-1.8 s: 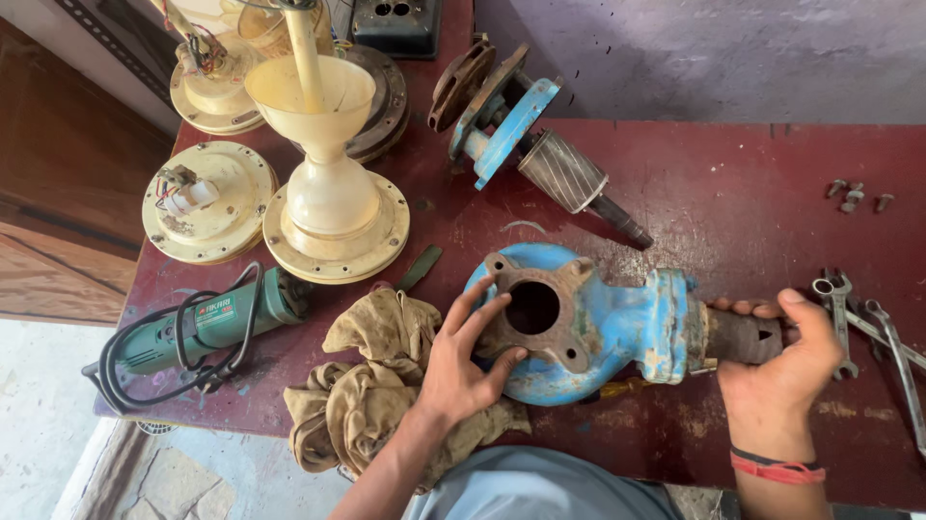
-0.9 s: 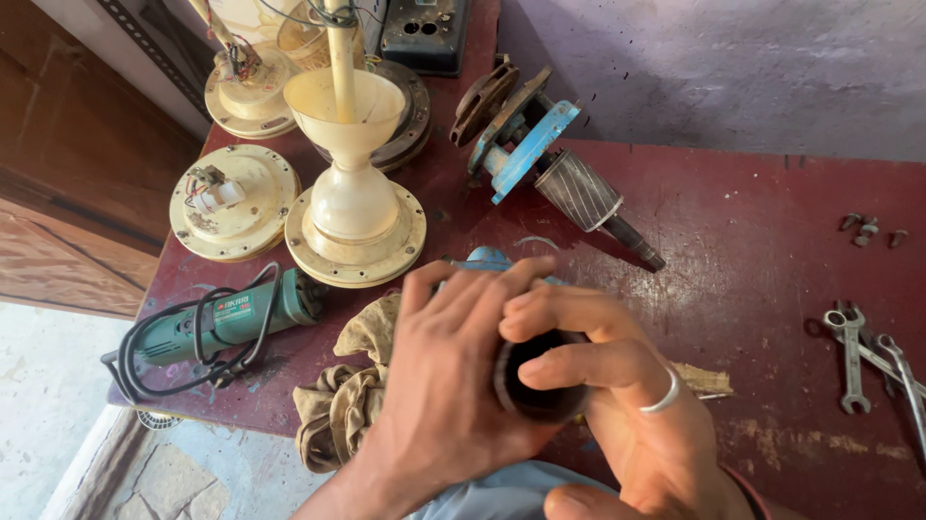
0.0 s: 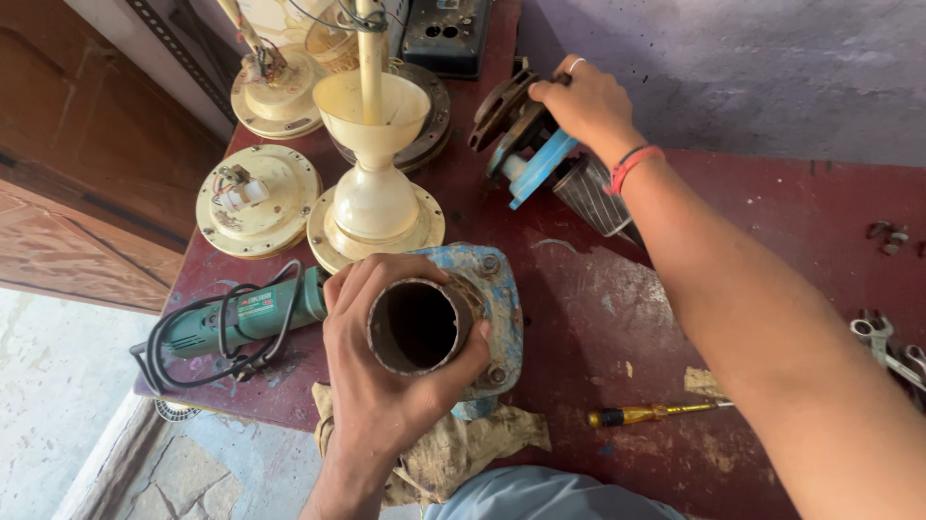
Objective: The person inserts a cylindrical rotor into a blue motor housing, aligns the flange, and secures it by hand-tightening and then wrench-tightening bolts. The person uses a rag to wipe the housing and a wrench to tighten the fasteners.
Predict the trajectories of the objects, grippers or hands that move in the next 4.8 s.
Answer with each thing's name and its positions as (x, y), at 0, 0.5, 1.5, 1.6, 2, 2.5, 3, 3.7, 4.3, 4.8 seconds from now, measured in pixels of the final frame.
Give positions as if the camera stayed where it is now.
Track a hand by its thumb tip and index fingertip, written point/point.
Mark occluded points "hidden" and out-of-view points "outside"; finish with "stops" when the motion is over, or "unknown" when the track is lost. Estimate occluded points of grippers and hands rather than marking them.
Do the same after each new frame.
blue pump housing with pipe: (460, 332) (473, 343) (491, 350) (490, 347) (469, 361) (528, 343) (610, 303) (596, 308) (590, 309) (586, 325)
rotor assembly with blue flange and impeller: (564, 176) (548, 187) (571, 169) (581, 176) stops
left hand: (481, 333)/(443, 293) (501, 362)/(465, 311) (517, 379)/(492, 327) (515, 382)/(490, 331) (505, 388)/(483, 338) (524, 379)/(488, 320) (513, 286)/(496, 249) (482, 291)/(473, 261) (471, 289)/(466, 285) (457, 279)/(438, 252)
right hand: (526, 90)/(557, 90) (518, 119)/(541, 93) (572, 197)/(596, 173) (583, 224)/(591, 215) (484, 316)/(488, 301) (599, 303)/(632, 313) (693, 285)/(720, 280) (675, 281)/(711, 284) (671, 276)/(710, 285) (720, 245)/(725, 253)

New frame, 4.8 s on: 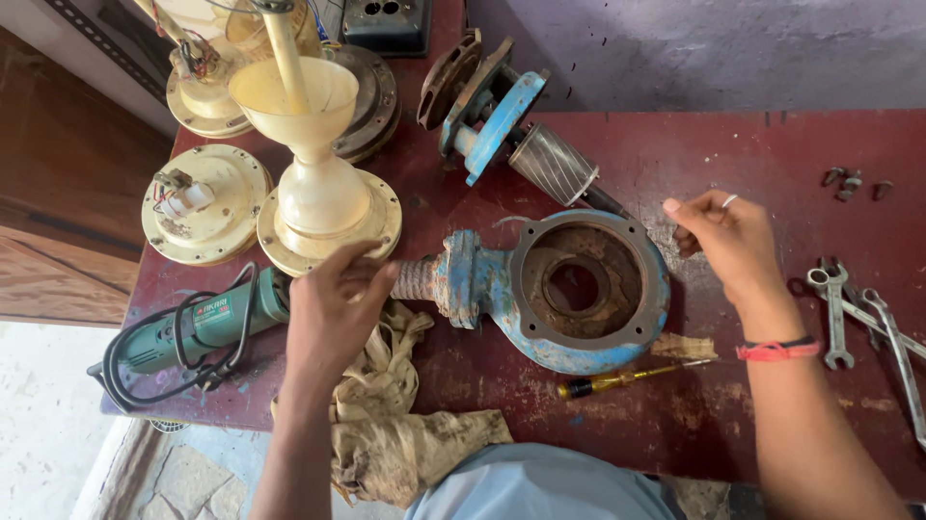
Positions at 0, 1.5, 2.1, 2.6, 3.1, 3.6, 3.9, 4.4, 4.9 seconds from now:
rotor assembly with blue flange and impeller: (528, 149) (512, 83) (520, 73) (572, 49) (671, 217) (606, 238) (585, 239) (577, 236) (574, 241)
left hand: (394, 265)/(376, 239) (465, 104)/(452, 42) (482, 99)/(463, 48) (502, 82)/(501, 24) (578, 177)/(619, 125) (536, 209)/(577, 158) (519, 207)/(558, 153) (520, 215)/(557, 167) (523, 223)/(561, 181)
right hand: (669, 208)/(676, 216) (643, 101)/(668, 89) (692, 56)/(685, 100) outside/(831, 8) unknown

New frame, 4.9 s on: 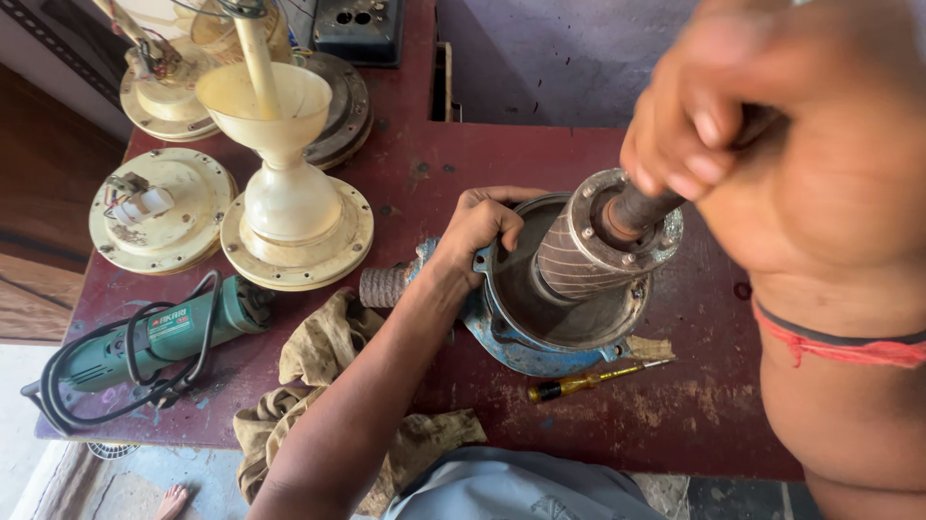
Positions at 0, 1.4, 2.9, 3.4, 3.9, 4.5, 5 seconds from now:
blue pump housing with pipe: (506, 329) (506, 329) (527, 281) stops
rotor assembly with blue flange and impeller: (579, 257) (589, 262) (588, 206) (598, 213) (602, 199) (596, 205) (588, 204)
left hand: (514, 239)/(549, 199) (507, 234)/(534, 205) (429, 235)/(435, 217) (532, 191)/(536, 152) (518, 202)/(546, 162) (512, 203)/(544, 162) (521, 250)/(495, 164)
right hand: (754, 51)/(754, 132) (671, 240)/(646, 227) (637, 228)/(628, 226) (658, 206)/(681, 117) (591, 155)/(609, 114) (577, 169)/(592, 123) (606, 242)/(663, 124)

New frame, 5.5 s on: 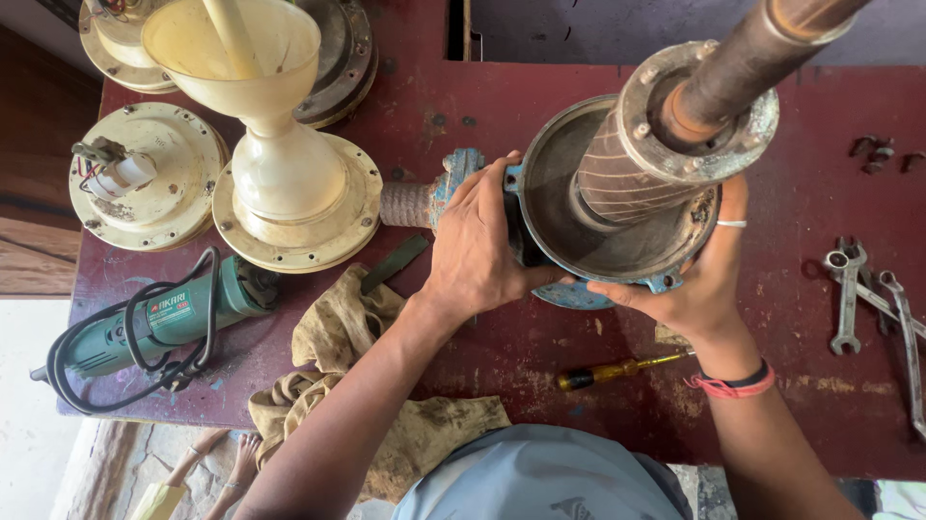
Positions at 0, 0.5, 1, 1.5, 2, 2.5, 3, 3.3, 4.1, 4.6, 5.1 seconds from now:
left hand: (568, 281)/(508, 150) (569, 277)/(506, 157) (507, 136)/(539, 91) (566, 150)/(631, 70) (546, 144)/(604, 63) (503, 163)/(521, 133) (482, 217)/(469, 166) (481, 226)/(471, 164) (484, 229)/(445, 162) (484, 232)/(444, 163) (485, 229)/(453, 156)
right hand: (589, 290)/(712, 152) (605, 296)/(697, 151) (770, 90)/(730, 71) (700, 43)/(678, 32) (678, 39)/(666, 26) (698, 113)/(690, 100) (670, 332)/(667, 326) (632, 361)/(633, 359) (490, 206)/(492, 186) stops

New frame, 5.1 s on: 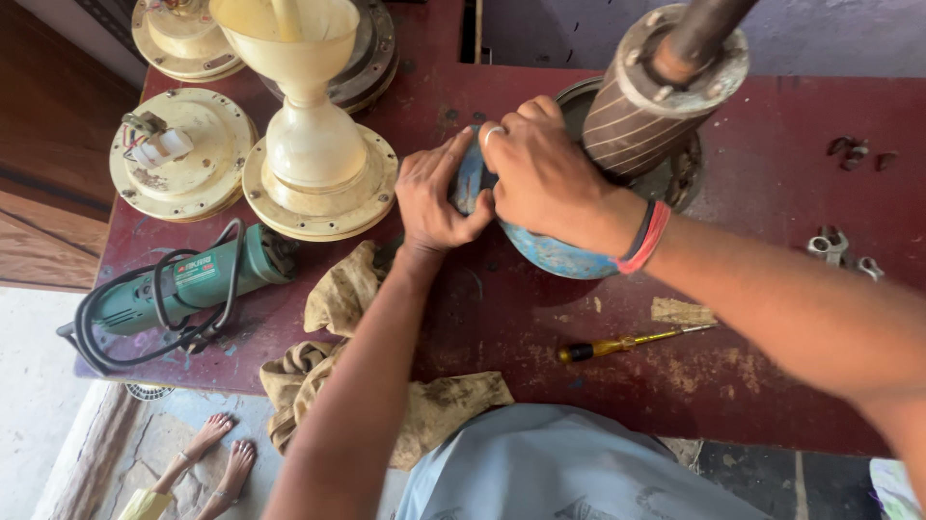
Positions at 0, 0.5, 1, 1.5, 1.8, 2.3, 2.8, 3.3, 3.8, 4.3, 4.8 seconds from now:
blue pump housing with pipe: (535, 238) (559, 231) stops
left hand: (495, 194)/(467, 129) (523, 124)/(518, 125) (538, 134)/(525, 133) (549, 155)/(537, 115) (546, 159)/(534, 124) (543, 138)/(535, 94) (532, 145)/(560, 82) (537, 134)/(557, 81) (514, 148)/(531, 120) (510, 141)/(539, 121) (512, 143)/(539, 130)
right hand: (500, 178)/(501, 159) (611, 219)/(736, 188) (611, 239)/(696, 111) (630, 230)/(688, 109) (643, 228)/(678, 117) (713, 62)/(683, 59) (709, 70)/(683, 59) (713, 86)/(688, 73) (705, 94)/(677, 74) (673, 149)/(693, 78) (682, 154)/(691, 88)

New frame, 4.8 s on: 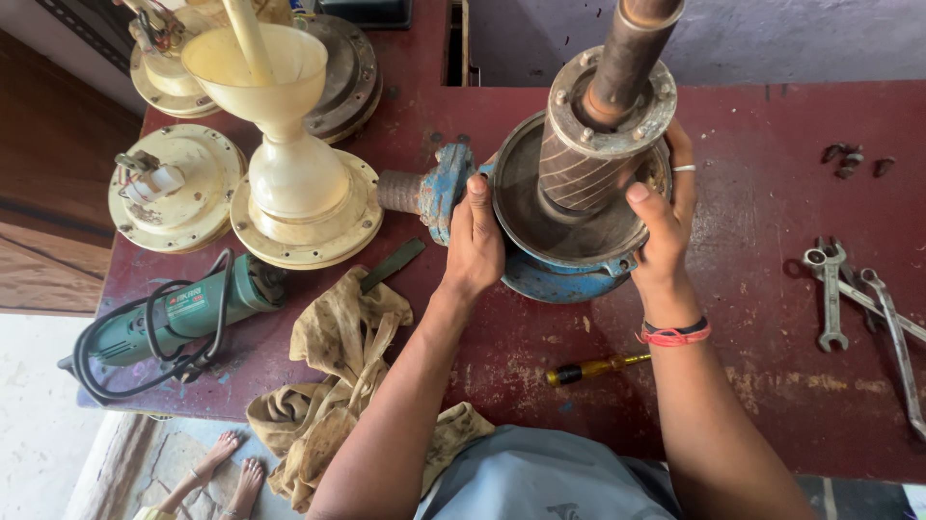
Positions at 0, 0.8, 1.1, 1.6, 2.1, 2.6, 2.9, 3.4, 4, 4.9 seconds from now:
flat dark metal file: (392, 263) (392, 263) (392, 263) (392, 263) (398, 271) (403, 279) (387, 292) hidden hidden hidden
small metal bolt: (848, 165) (848, 165) (848, 165) (848, 165) (848, 165) (848, 165) (848, 165) (848, 165) (864, 163) (675, 259)
left hand: (474, 179)/(510, 161) (478, 180)/(506, 176) (479, 181)/(501, 182) (479, 177)/(509, 191) (444, 224)/(434, 191) (402, 293)/(385, 277) (377, 320)/(372, 301) (131, 442)/(115, 432) (97, 392)/(72, 391) (479, 148)/(475, 136)
right hand: (640, 188)/(652, 120) (662, 194)/(660, 144) (649, 185)/(653, 132) (652, 198)/(659, 134) (656, 201)/(657, 141) (654, 197)/(650, 143) (656, 192)/(655, 139) (673, 181)/(669, 142) (862, 176)/(861, 160) (682, 265)/(671, 247)

